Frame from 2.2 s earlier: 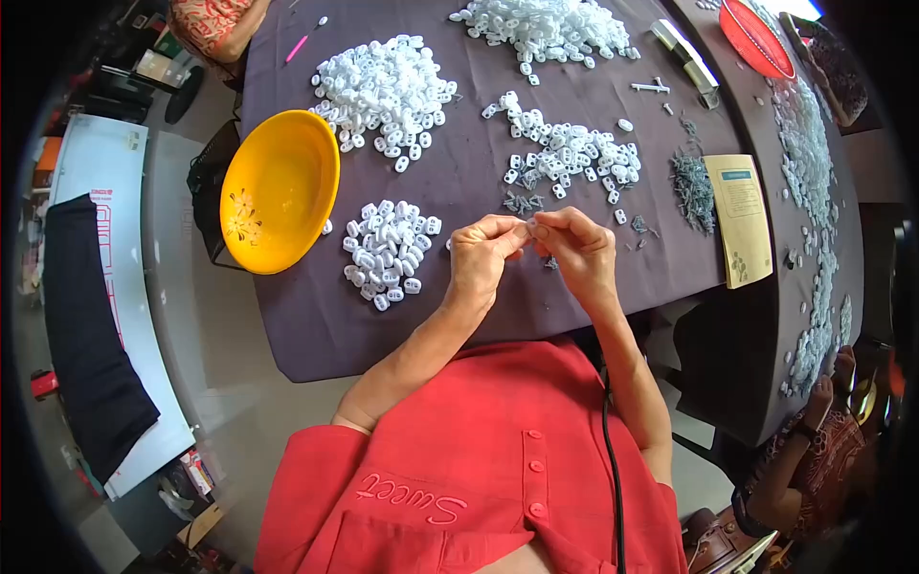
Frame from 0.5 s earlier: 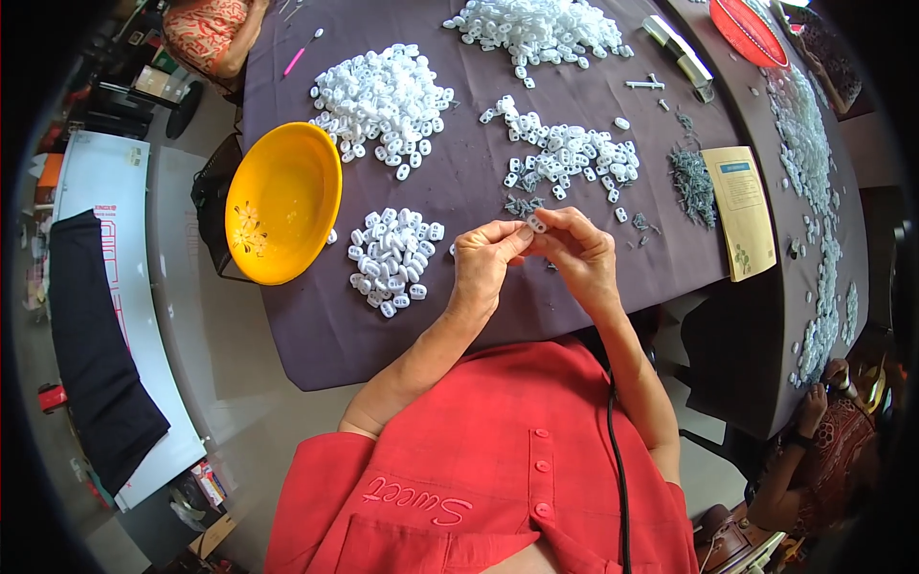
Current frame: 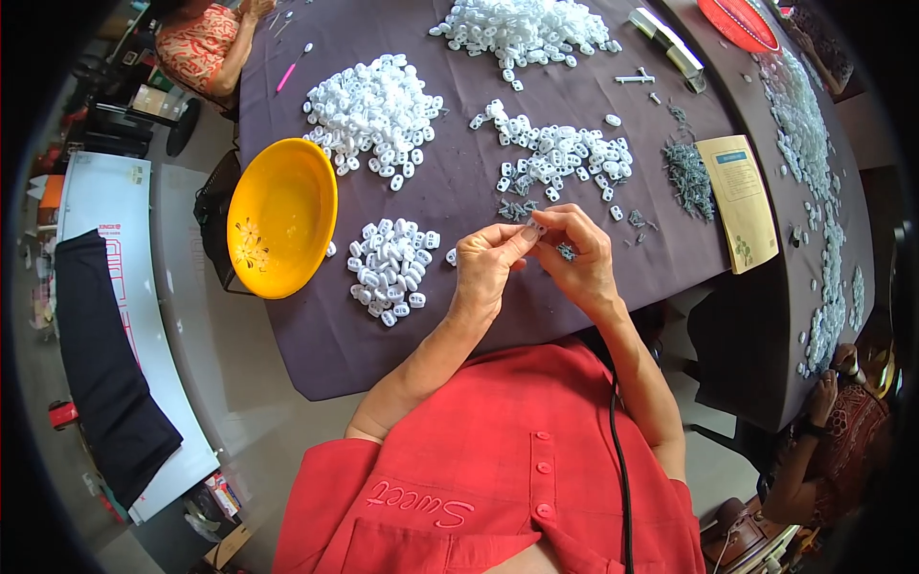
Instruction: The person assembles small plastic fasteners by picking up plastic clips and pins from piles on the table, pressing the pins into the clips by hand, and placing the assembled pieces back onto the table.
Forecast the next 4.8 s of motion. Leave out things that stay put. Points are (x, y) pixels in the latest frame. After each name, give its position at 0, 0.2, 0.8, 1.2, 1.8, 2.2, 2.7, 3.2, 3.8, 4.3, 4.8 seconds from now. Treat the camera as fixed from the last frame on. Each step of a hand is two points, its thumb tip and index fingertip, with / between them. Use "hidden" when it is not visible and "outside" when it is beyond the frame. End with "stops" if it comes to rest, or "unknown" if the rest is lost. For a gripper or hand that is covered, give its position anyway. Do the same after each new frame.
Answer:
white oval plastic fastener: (536, 228) (535, 229) (521, 238) (520, 238) (522, 238) (521, 238) (520, 238) (516, 234) (513, 229) (490, 225) (480, 233)
left hand: (530, 229)/(534, 228) (528, 226)/(532, 225) (512, 223)/(522, 232) (509, 223)/(519, 229) (511, 223)/(519, 236) (511, 225)/(518, 236) (510, 227)/(520, 236) (505, 223)/(517, 228) (499, 217)/(512, 226) (477, 217)/(487, 224) (468, 224)/(478, 231)
right hand: (540, 242)/(537, 216) (534, 242)/(532, 214) (516, 249)/(518, 223) (515, 251)/(515, 221) (513, 250)/(518, 222) (515, 244)/(516, 225) (517, 244)/(516, 225) (516, 237)/(514, 222) (520, 239)/(513, 216) (581, 214)/(577, 204) (589, 216)/(587, 207)

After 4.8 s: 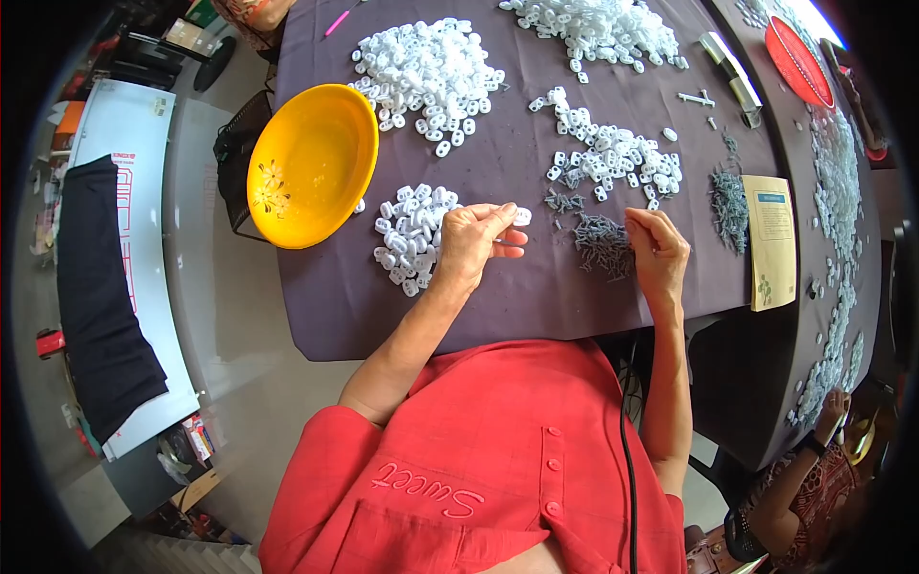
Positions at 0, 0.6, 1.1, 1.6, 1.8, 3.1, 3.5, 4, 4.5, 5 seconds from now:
white oval plastic fastener: (521, 217) (564, 232) (562, 230) (545, 223) (532, 233) hidden hidden (494, 236) stops
left hand: (511, 205)/(519, 214) (550, 218)/(561, 227) (549, 215)/(562, 222) (535, 211)/(542, 221) (528, 222)/(530, 231) (551, 157)/(548, 154) (553, 163)/(551, 155) (596, 226)/(602, 221) (607, 231)/(608, 233) (593, 222)/(598, 225)
right hand: (631, 223)/(631, 213) (558, 241)/(562, 212) (557, 236)/(562, 212) (640, 231)/(641, 221) (651, 236)/(650, 229) (635, 230)/(634, 222) (632, 228)/(629, 225) (626, 228)/(625, 209) (623, 225)/(624, 211) (612, 234)/(609, 224)

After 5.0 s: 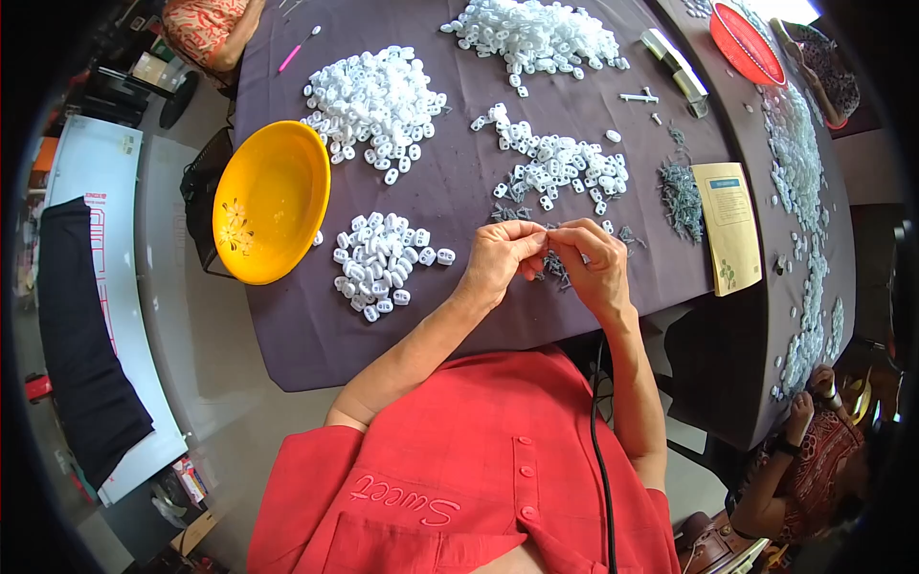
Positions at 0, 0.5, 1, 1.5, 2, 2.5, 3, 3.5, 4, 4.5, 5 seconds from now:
white plastic clip base: hidden (545, 243) (536, 246) (535, 249) (535, 252) (535, 254) (529, 251) (524, 239) (519, 235) (529, 229) (528, 236)
small gray pin: (550, 228) (548, 233) (539, 234) (539, 238) (537, 243) (534, 242) (530, 242) hidden hidden hidden hidden
white plastic clip cap: hidden hidden hidden hidden hidden hidden hidden hidden hidden (535, 212) (539, 236)
left hand: (541, 232)/(547, 234) (539, 238)/(546, 229) (533, 238)/(537, 228) (533, 240)/(534, 228) (532, 245)/(532, 232) (528, 244)/(534, 237) (530, 238)/(531, 241) (521, 230)/(524, 236) (514, 228)/(517, 230) (519, 221)/(524, 223) (518, 227)/(525, 227)
right hand: (560, 241)/(556, 232) (558, 241)/(555, 240) (550, 244)/(546, 242) (550, 246)/(544, 242) (550, 250)/(543, 248) (544, 254)/(541, 256) (543, 241)/(540, 241) (560, 194)/(556, 188) (554, 160)/(551, 153) (548, 211)/(542, 195) (545, 241)/(540, 230)

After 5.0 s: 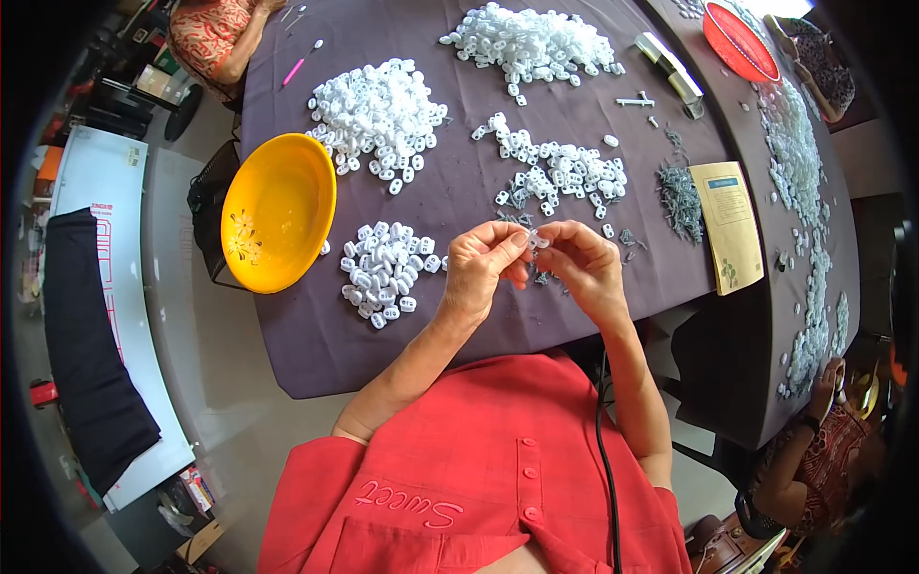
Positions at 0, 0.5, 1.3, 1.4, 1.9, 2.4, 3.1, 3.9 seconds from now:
right hand: (546, 246)/(541, 235) (558, 239)/(548, 225) (543, 246)/(540, 230) (538, 249)/(536, 229) (542, 251)/(539, 223) (535, 248)/(534, 226) (538, 249)/(535, 230) (529, 254)/(527, 238)

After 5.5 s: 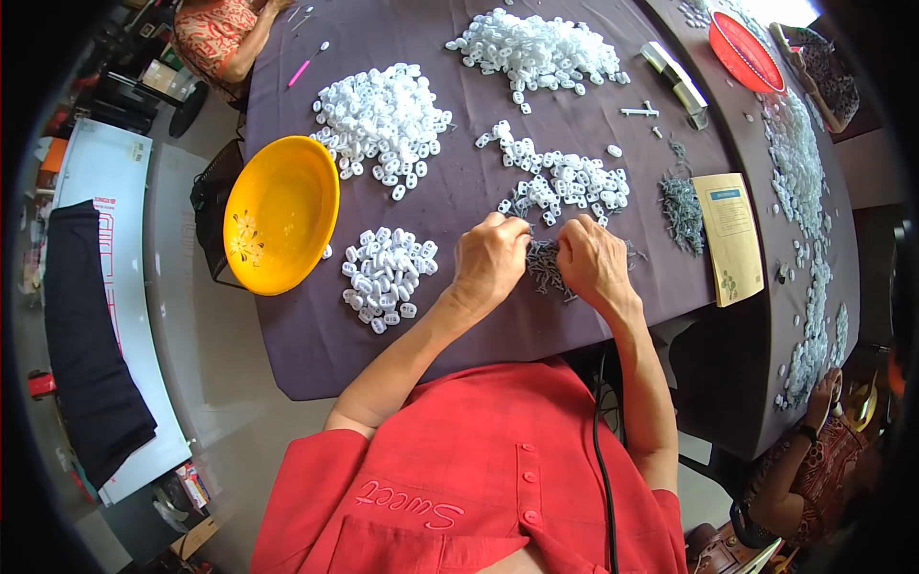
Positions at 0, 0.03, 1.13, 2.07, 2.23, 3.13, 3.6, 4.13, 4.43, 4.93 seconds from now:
left hand: (525, 236)/(520, 233) (531, 233)/(527, 229) (553, 239)/(555, 233) (545, 242)/(550, 250) (543, 244)/(547, 254) (541, 235)/(544, 245) (538, 242)/(538, 251) (539, 244)/(540, 254) (535, 248)/(536, 257) (538, 249)/(543, 254)

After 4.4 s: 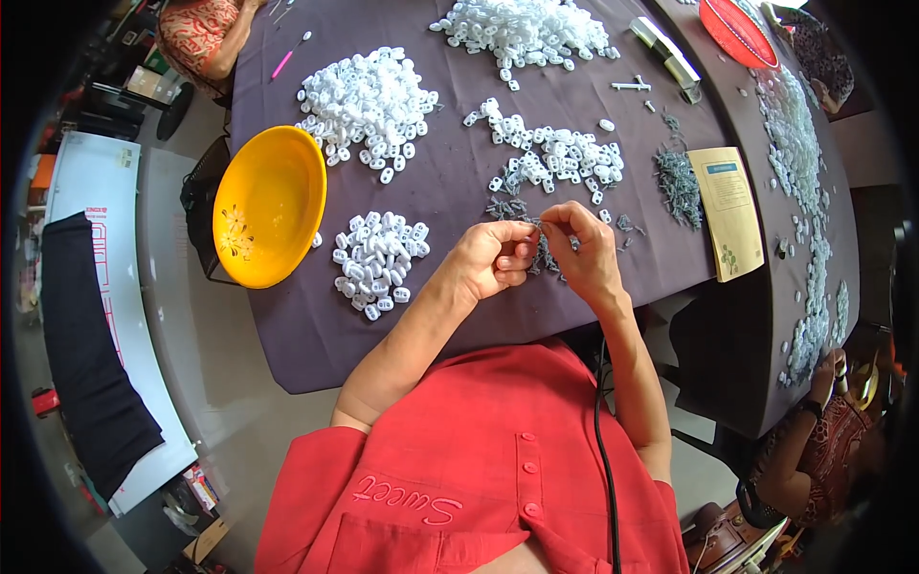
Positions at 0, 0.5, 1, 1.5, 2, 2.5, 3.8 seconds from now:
left hand: (528, 225)/(529, 234) (531, 226)/(536, 231) (523, 223)/(533, 213) (532, 226)/(536, 222) stops

